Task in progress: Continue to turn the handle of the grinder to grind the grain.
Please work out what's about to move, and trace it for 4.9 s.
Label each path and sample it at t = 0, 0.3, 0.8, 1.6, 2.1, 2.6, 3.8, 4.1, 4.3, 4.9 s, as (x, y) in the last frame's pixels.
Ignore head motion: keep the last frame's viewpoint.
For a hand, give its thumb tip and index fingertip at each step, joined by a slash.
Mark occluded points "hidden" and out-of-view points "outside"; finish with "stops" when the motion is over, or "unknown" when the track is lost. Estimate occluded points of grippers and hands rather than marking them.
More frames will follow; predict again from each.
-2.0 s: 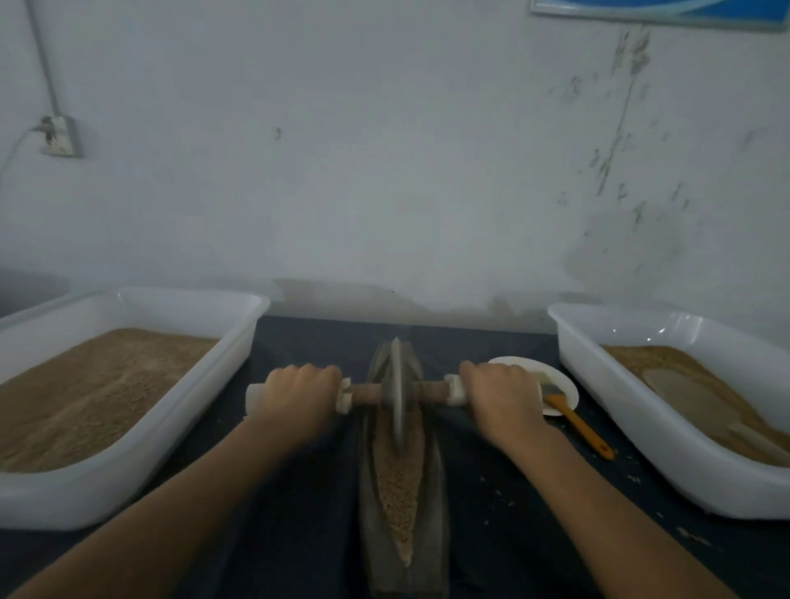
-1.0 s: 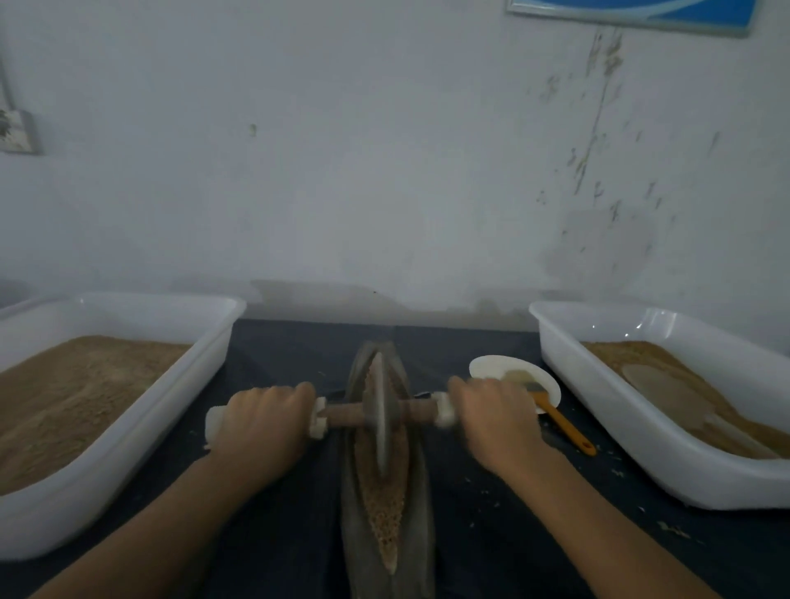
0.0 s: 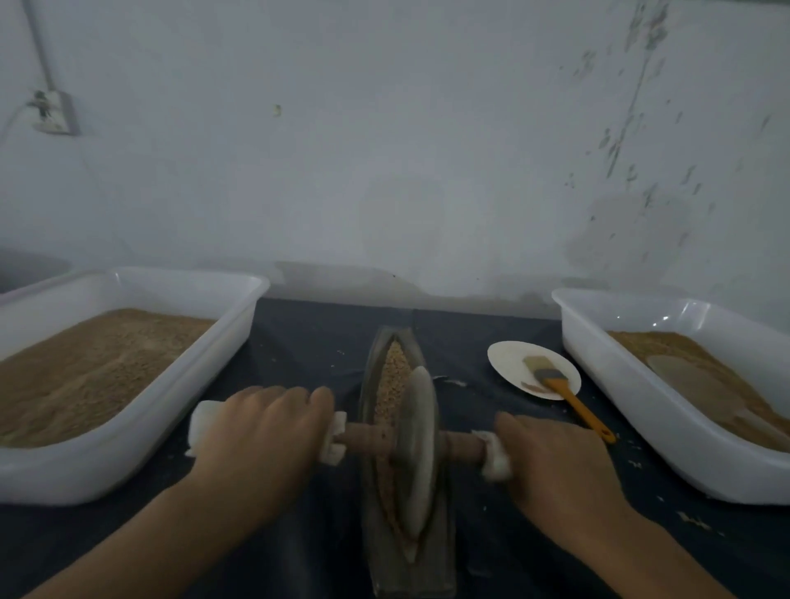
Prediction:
metal grinding wheel with wooden handles: (417, 445) (404, 412) (415, 442) (387, 374) (407, 411) (406, 402) (406, 425) (394, 363) (400, 389) (391, 371)
left hand: (323, 448)/(318, 426) (332, 411)/(322, 399) (323, 454)/(319, 428) (333, 383)/(323, 373) (327, 406)/(321, 395) (334, 404)/(329, 387) (326, 424)/(318, 412) (332, 368)/(323, 360) (332, 398)/(321, 382) (335, 371)/(321, 366)
right hand: (491, 479)/(505, 457) (472, 431)/(483, 415) (481, 468)/(494, 448) (458, 372)/(456, 360) (464, 424)/(476, 412) (463, 419)/(469, 406) (478, 450)/(481, 426) (453, 368)/(458, 356) (454, 399)/(460, 384) (450, 381)/(457, 366)

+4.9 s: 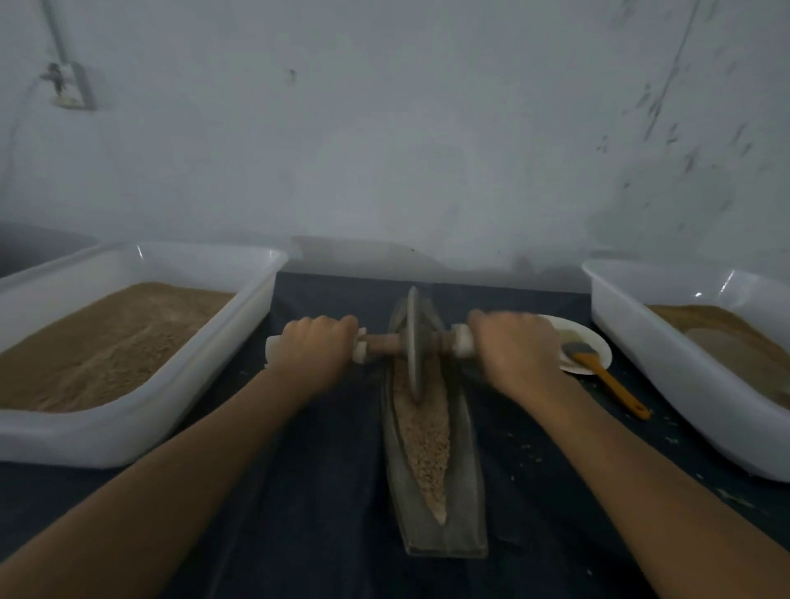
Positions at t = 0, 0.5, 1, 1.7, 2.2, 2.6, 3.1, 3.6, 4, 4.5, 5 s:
metal grinding wheel with wooden handles: (413, 343) (452, 424) (414, 336) (425, 350) (448, 412) (426, 357) (447, 413) (419, 338) (443, 412) (426, 334) (441, 415)
left hand: (357, 343)/(342, 338) (310, 440)/(325, 412) (352, 341)/(344, 333) (358, 345)/(351, 337) (330, 431)/(339, 400) (356, 345)/(351, 339) (332, 423)/(330, 403) (351, 338)/(345, 333) (326, 440)/(331, 406) (360, 328)/(353, 322) (339, 413)/(325, 402)
right hand: (475, 354)/(482, 339) (521, 476)/(532, 440) (475, 335)/(475, 328) (473, 358)/(484, 347) (503, 443)/(522, 426) (474, 368)/(487, 358) (513, 440)/(525, 423) (478, 339)/(481, 330) (507, 434)/(519, 415) (473, 344)/(485, 337) (530, 461)/(540, 427)

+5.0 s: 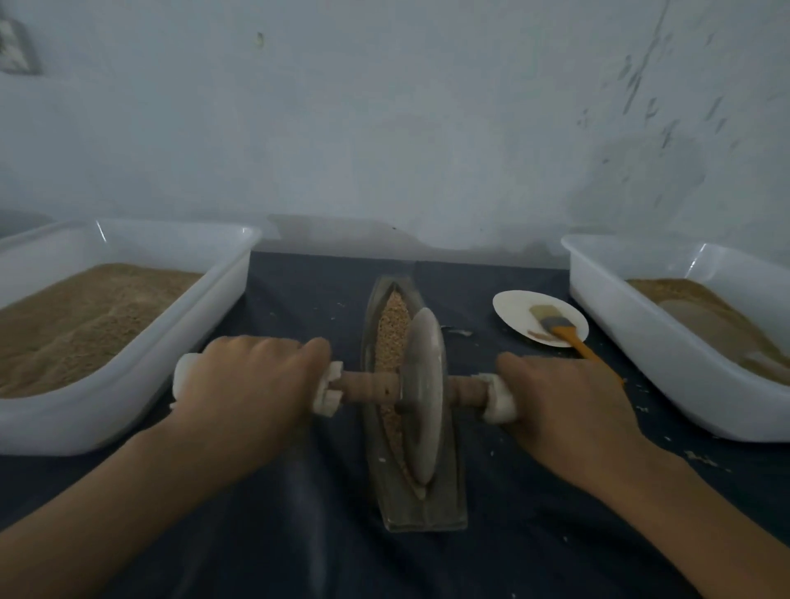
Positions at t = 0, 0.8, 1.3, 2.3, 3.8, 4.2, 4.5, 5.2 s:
metal grinding wheel with wooden handles: (421, 390) (413, 384) (398, 319) (408, 325) (404, 327) (406, 356) (413, 376) (407, 378)
left hand: (317, 392)/(301, 380) (319, 384)/(304, 375) (333, 325)/(320, 324) (337, 321)/(330, 311) (335, 324)/(326, 316) (328, 354)/(310, 349) (317, 374)/(300, 368) (319, 401)/(304, 384)
right hand: (509, 432)/(518, 398) (508, 421)/(509, 386) (463, 322)/(467, 307) (456, 336)/(470, 327) (461, 337)/(472, 325) (476, 373)/(480, 352) (494, 406)/(505, 380) (499, 401)/(501, 375)

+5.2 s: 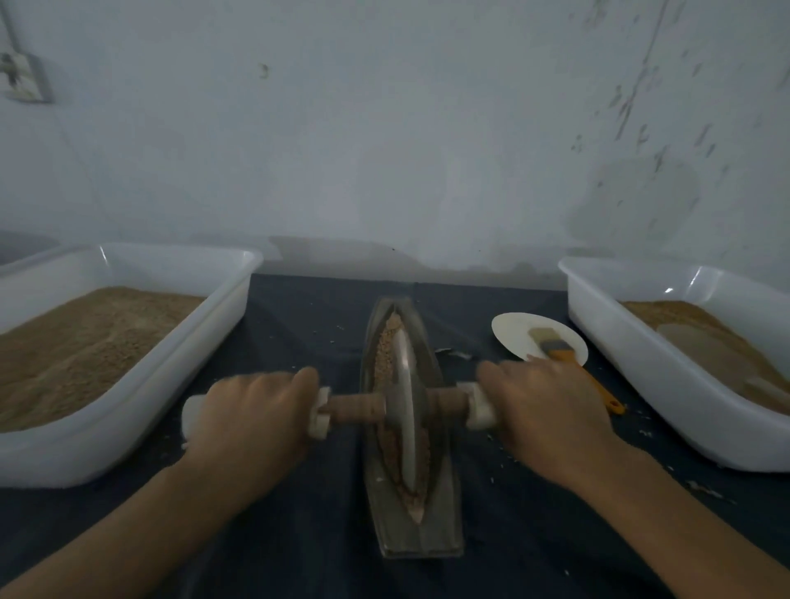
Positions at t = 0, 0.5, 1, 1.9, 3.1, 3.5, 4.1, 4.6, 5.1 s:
metal grinding wheel with wooden handles: (405, 406) (406, 340) (415, 431) (419, 425) (407, 380) (403, 341) (403, 359) (410, 411) (402, 337)
left hand: (316, 430)/(301, 413) (335, 341)/(325, 328) (296, 475)/(289, 432) (331, 422)/(316, 415) (337, 377)/(321, 370) (346, 341)/(331, 332) (342, 355)/(327, 347) (322, 447)/(308, 414) (341, 333)/(332, 328)
right hand: (498, 430)/(500, 403) (457, 347)/(466, 336) (523, 468)/(519, 437) (502, 470)/(506, 428) (466, 391)/(475, 378) (457, 347)/(464, 337) (461, 368)/(470, 354) (479, 439)/(487, 412) (454, 344)/(461, 331)

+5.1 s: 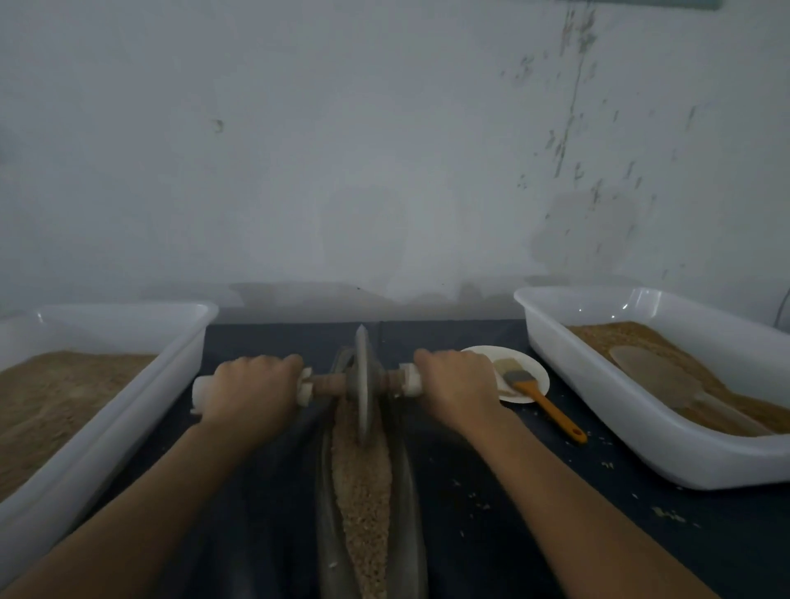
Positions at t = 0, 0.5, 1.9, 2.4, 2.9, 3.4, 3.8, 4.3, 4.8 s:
metal grinding wheel with wooden handles: (363, 383) (359, 498) (365, 382) (371, 481) (353, 416) (371, 425) (369, 399) (369, 450) (369, 438)
left hand: (300, 385)/(289, 380) (282, 505)/(259, 485) (308, 388)/(297, 381) (292, 501)/(277, 488) (298, 429)/(286, 423) (304, 423)/(294, 413) (310, 397)/(301, 387) (296, 460)/(284, 447) (290, 465)/(281, 445)
right hand: (417, 386)/(423, 372) (478, 514)/(465, 481) (413, 386)/(419, 377) (454, 502)/(450, 470) (419, 411)/(415, 395) (417, 433)/(434, 422) (414, 414)/(428, 400) (448, 479)/(452, 450) (432, 450)/(436, 430)

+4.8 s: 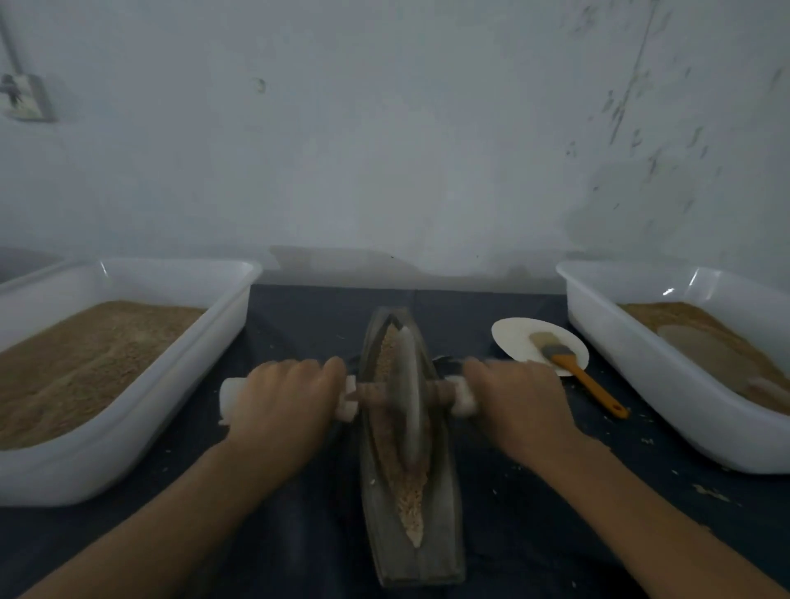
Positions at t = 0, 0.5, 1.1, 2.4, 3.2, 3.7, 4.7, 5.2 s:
metal grinding wheel with wooden handles: (409, 395) (408, 357) (405, 456) (402, 341) (403, 356) (399, 455) (405, 459) (396, 349)
left hand: (333, 414)/(327, 394) (346, 358)/(339, 346) (298, 523)/(297, 469) (344, 347)/(333, 337) (341, 363)/(330, 354) (313, 476)/(292, 462) (295, 531)/(287, 486) (340, 357)/(328, 347)
right hand: (469, 412)/(475, 393) (450, 366)/(466, 356) (521, 443)/(511, 440) (452, 341)/(459, 327) (455, 360)/(466, 346) (530, 427)/(516, 436) (529, 449)/(517, 446) (457, 345)/(458, 333)

